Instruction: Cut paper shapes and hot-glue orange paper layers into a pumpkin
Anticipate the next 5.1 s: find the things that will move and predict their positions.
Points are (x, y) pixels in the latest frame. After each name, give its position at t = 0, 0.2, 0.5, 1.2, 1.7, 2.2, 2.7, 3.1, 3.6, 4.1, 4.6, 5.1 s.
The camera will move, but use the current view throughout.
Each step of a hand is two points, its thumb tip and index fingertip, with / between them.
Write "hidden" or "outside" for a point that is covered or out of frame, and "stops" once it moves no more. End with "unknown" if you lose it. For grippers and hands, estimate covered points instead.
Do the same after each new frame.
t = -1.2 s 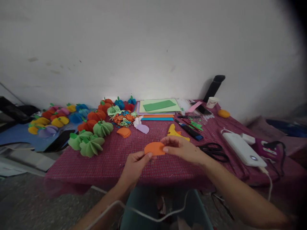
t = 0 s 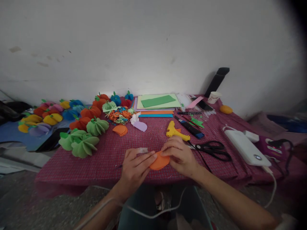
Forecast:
layered orange paper cutout: (160, 161) (159, 159) (163, 164) (161, 164) (163, 148) (158, 150) (157, 153) (154, 157) (151, 158) (154, 158) (149, 156) (150, 158)
left hand: (150, 163)/(157, 156) (149, 160)/(159, 154) (150, 166)/(160, 160) (147, 165)/(157, 158) (153, 159)/(152, 146) (153, 156)/(154, 158) (152, 155)/(154, 155) (149, 156)/(151, 155) (146, 162)/(149, 161) (151, 165)/(152, 154) (149, 156)/(151, 158) (151, 158)/(153, 159)
right hand: (169, 154)/(161, 157) (165, 155)/(160, 155) (167, 154)/(162, 156) (167, 156)/(162, 158) (160, 155)/(160, 150) (156, 163)/(155, 154) (156, 162)/(153, 156) (155, 163)/(158, 163) (156, 162)/(156, 160) (164, 160)/(161, 161) (160, 159)/(156, 146) (155, 158)/(155, 159)

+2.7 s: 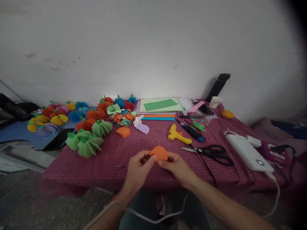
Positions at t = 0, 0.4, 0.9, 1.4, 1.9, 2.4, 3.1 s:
layered orange paper cutout: (159, 154) (157, 158) (154, 159) (156, 159) (152, 157) (153, 159) (153, 164)
left hand: (155, 156)/(156, 156) (152, 157)/(154, 156) (149, 163)/(151, 162) (153, 166)/(155, 155) (152, 157)/(154, 159) (154, 159)/(156, 160) (155, 159)/(157, 161)
right hand: (158, 163)/(156, 157) (157, 164)/(160, 164) (158, 163)/(159, 162) (166, 161)/(164, 162) (162, 160)/(159, 148) (157, 159)/(157, 161) (157, 162)/(158, 164)

